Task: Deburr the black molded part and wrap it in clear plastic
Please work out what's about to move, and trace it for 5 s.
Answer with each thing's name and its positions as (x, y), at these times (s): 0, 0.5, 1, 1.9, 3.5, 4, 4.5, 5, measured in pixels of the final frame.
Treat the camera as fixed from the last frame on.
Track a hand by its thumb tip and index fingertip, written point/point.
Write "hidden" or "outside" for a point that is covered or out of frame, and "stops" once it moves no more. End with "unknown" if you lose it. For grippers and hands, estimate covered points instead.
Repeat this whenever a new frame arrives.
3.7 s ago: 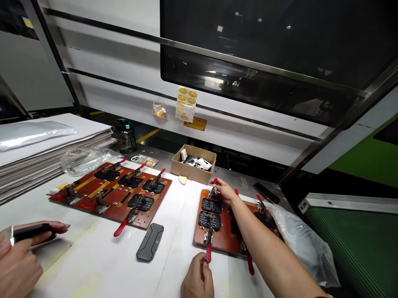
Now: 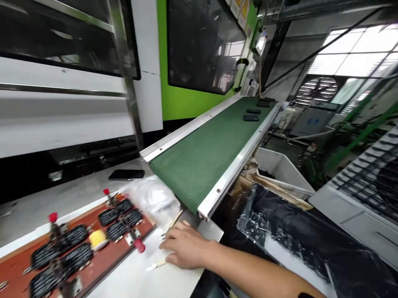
cream-handled deburring knife: (159, 264) outside outside outside outside outside outside outside
right hand: (169, 257)/(166, 245) outside unknown

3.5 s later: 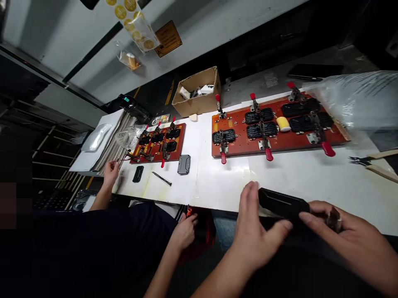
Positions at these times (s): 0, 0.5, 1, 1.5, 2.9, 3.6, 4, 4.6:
black molded plastic part: (283, 204) (272, 210) (276, 213) (288, 223) (271, 188) (271, 187) (273, 187) (275, 186)
cream-handled deburring knife: (330, 217) (303, 221) (303, 227) (329, 222) hidden (341, 173) stops
small yellow cylindrical tool: (283, 124) (283, 124) (283, 124) (283, 124) (289, 157) (276, 175) (280, 182) (280, 178)
left hand: (292, 222)/(262, 185) (274, 222)/(275, 194) (277, 227)/(283, 199) (288, 237)/(295, 206) (272, 200)/(266, 173) (277, 199)/(267, 174) (280, 199)/(269, 176) (279, 197)/(270, 175)
right hand: (298, 218)/(299, 214) (310, 228)/(289, 211) (307, 234)/(288, 220) (320, 227)/(309, 218) (288, 159)/(284, 150) (279, 180)/(273, 171) (278, 179)/(274, 173) (276, 178)/(273, 171)

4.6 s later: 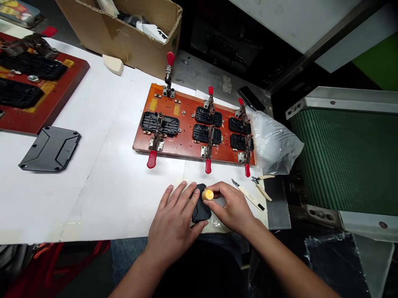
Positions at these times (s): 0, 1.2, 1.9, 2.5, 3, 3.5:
small yellow cylindrical tool: (208, 195) (205, 200) (208, 190) (213, 212) (208, 185) (225, 139)
right hand: (205, 196)/(205, 189) (216, 210)/(208, 205) (213, 201)/(211, 198) (214, 211)/(207, 207) (214, 193)/(212, 188) (234, 136)/(236, 129)

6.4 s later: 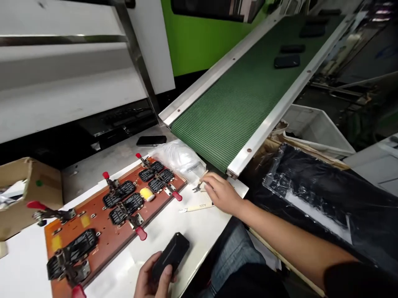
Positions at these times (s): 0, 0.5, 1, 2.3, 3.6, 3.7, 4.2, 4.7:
black molded plastic part: hidden (172, 259) (171, 267) (158, 296) outside outside outside outside
small clear plastic bag: hidden (197, 173) (186, 278) (169, 296) outside outside (177, 294) (164, 296)
right hand: (207, 187)/(201, 183) (192, 174)/(194, 175) (176, 287)/(191, 293) (188, 265)/(186, 261) outside (177, 292)/(177, 297) (180, 290)/(186, 287) (181, 288)/(180, 277)

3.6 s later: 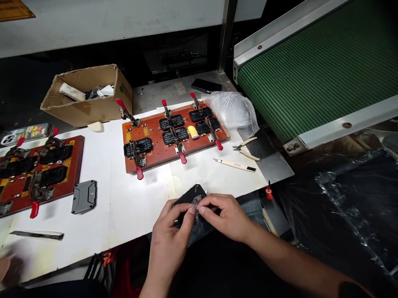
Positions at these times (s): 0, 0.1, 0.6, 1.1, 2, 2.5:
black molded plastic part: (188, 203) (187, 203) (181, 199) (180, 201) (173, 210) (192, 207)
small clear plastic bag: (197, 210) (199, 210) (200, 205) (192, 199) (180, 202) (194, 200)
left hand: (194, 209)/(195, 206) (194, 209)/(193, 207) (190, 207)/(188, 203) (192, 206)/(186, 204) (171, 220)/(164, 217) (190, 228)/(185, 207)
right hand: (200, 209)/(197, 212) (203, 202)/(201, 206) (203, 204)/(208, 205) (205, 203)/(206, 196) (193, 222)/(184, 218) (193, 229)/(182, 223)

